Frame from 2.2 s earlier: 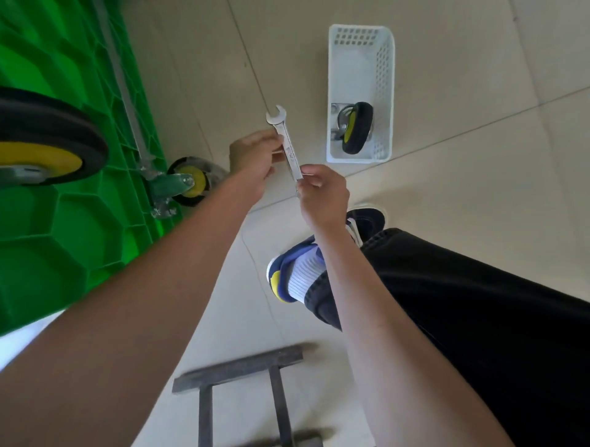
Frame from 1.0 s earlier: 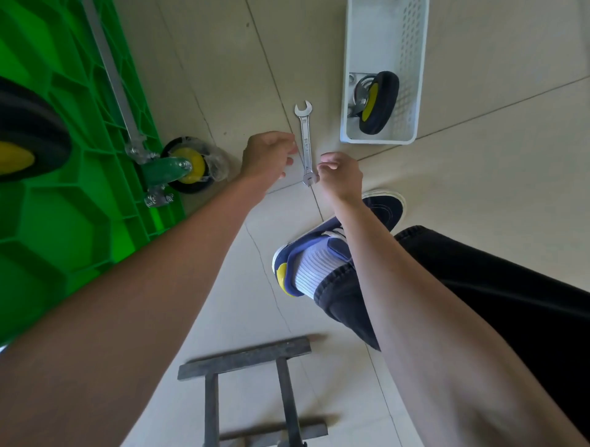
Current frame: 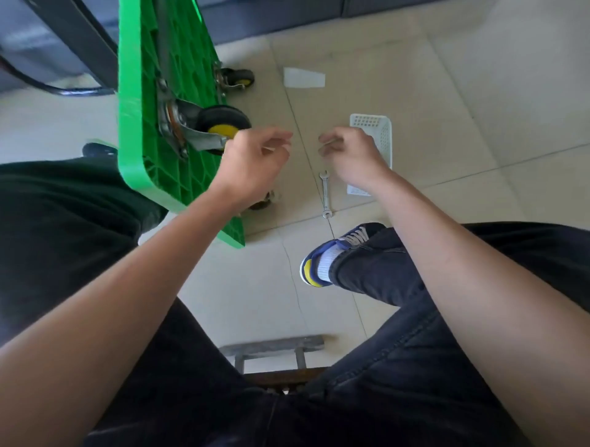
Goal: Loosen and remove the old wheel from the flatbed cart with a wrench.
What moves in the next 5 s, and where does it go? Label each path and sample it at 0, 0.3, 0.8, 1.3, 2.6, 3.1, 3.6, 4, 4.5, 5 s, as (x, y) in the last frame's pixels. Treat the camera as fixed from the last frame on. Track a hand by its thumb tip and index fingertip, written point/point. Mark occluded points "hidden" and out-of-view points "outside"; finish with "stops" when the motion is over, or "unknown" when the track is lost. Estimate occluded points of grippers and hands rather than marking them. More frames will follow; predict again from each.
small metal nut: hidden hidden hidden (165, 84) (164, 83) (167, 82) (192, 63) (280, 95) (341, 164) (339, 209)
left hand: (283, 146)/(292, 132) (241, 88)/(253, 74) (147, 90)/(137, 52) (157, 102)/(133, 28) (148, 102)/(127, 24) (151, 103)/(129, 24) (166, 67)/(148, 13) (251, 110)/(255, 83) (319, 192)/(320, 184) (322, 209)/(323, 204)
right hand: (327, 151)/(318, 146) (290, 115)/(279, 114) (205, 100)/(202, 94) (169, 74)/(175, 79) (162, 80)/(162, 82) (169, 81)/(168, 76) (199, 70)/(195, 66) (282, 97)/(278, 92) (342, 164)/(340, 173) (343, 209)/(341, 209)

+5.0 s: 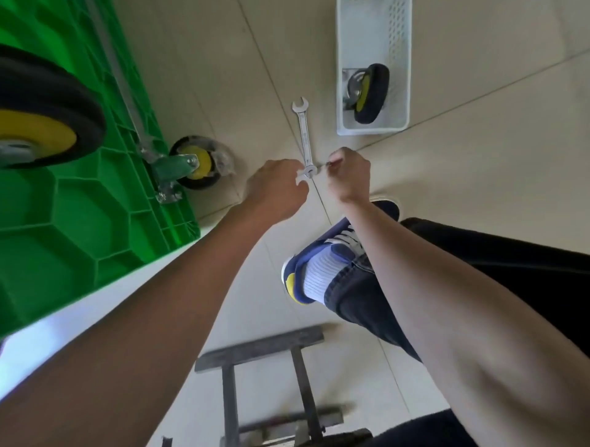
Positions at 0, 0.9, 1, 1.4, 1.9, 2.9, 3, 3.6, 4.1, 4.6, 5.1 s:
left hand: (302, 179)/(302, 166) (290, 174)/(293, 161) (287, 175)/(290, 161) (232, 232)/(252, 193) unknown
right hand: (333, 164)/(329, 163) (352, 174)/(340, 163) (355, 173)/(342, 161) (308, 144)/(278, 137) outside outside outside outside outside outside outside

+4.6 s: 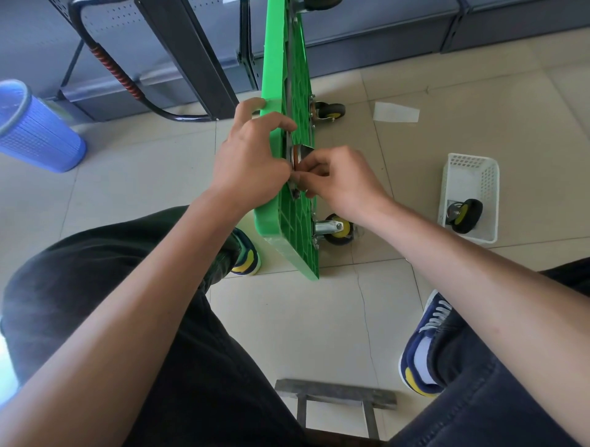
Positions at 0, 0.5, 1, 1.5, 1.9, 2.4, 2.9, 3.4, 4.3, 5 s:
right hand: (290, 175)/(296, 178) (293, 179)/(296, 175) (295, 183)/(288, 170) (290, 187)/(296, 174) (293, 176)/(290, 171) (297, 171)/(293, 171) (297, 180)/(293, 167) (295, 175)/(289, 168) (295, 174)/(292, 171) (297, 182)/(295, 166)

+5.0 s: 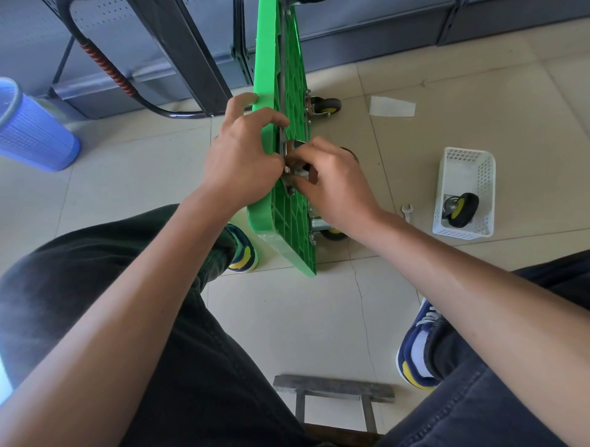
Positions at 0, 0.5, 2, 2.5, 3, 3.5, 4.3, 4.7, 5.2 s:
small metal nut: (288, 170) (291, 169) (440, 238) (432, 257) (426, 253) stops
left hand: (269, 159)/(285, 121) (270, 157)/(284, 120) (418, 245)/(411, 235) (415, 261)/(412, 255) (413, 264)/(410, 260) (412, 253)/(409, 248) (427, 218)/(427, 195) (332, 166)/(337, 149) (277, 175)/(290, 135)
right hand: (291, 177)/(289, 162) (298, 176)/(294, 163) (438, 237)/(435, 239) (433, 262)/(439, 267) (427, 254)/(428, 254) (452, 248)/(447, 243) (438, 190)/(428, 179) (346, 160)/(340, 159) (312, 190)/(308, 196)

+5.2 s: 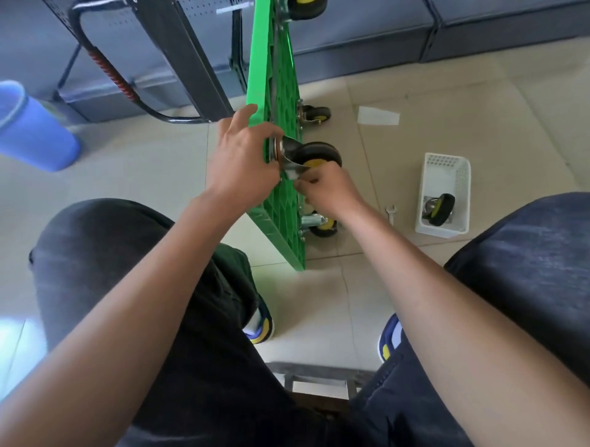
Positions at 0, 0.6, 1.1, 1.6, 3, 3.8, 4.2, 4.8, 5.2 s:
left hand: (265, 163)/(277, 129) (266, 158)/(279, 156) (269, 156)/(279, 168) (269, 155)/(281, 164) (259, 156)/(278, 153) (259, 158)/(281, 151) (258, 159)/(280, 160) stops
right hand: (298, 180)/(294, 186) (284, 176)/(284, 196) (284, 181)/(280, 193) (284, 182)/(280, 187) (282, 177)/(280, 189) (280, 179)/(280, 188) (287, 184)/(282, 189) (281, 177)/(280, 195) (279, 183)/(277, 184)

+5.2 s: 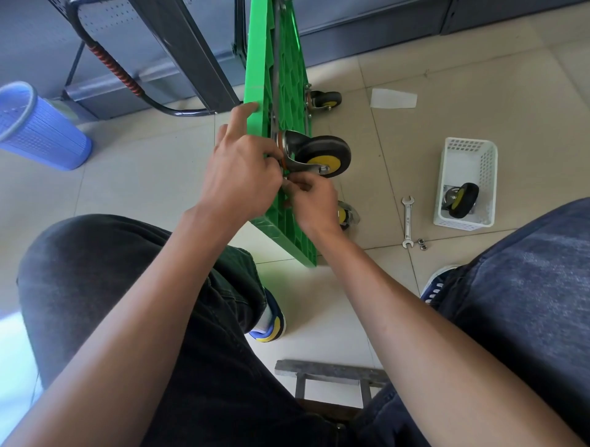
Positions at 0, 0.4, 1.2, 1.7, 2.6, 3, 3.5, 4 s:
right hand: (284, 182)/(282, 183) (284, 175)/(282, 193) (286, 179)/(283, 175) (290, 186)/(287, 174) (286, 184)/(287, 183) (281, 169)/(284, 198) (283, 176)/(282, 187) (287, 180)/(286, 184)

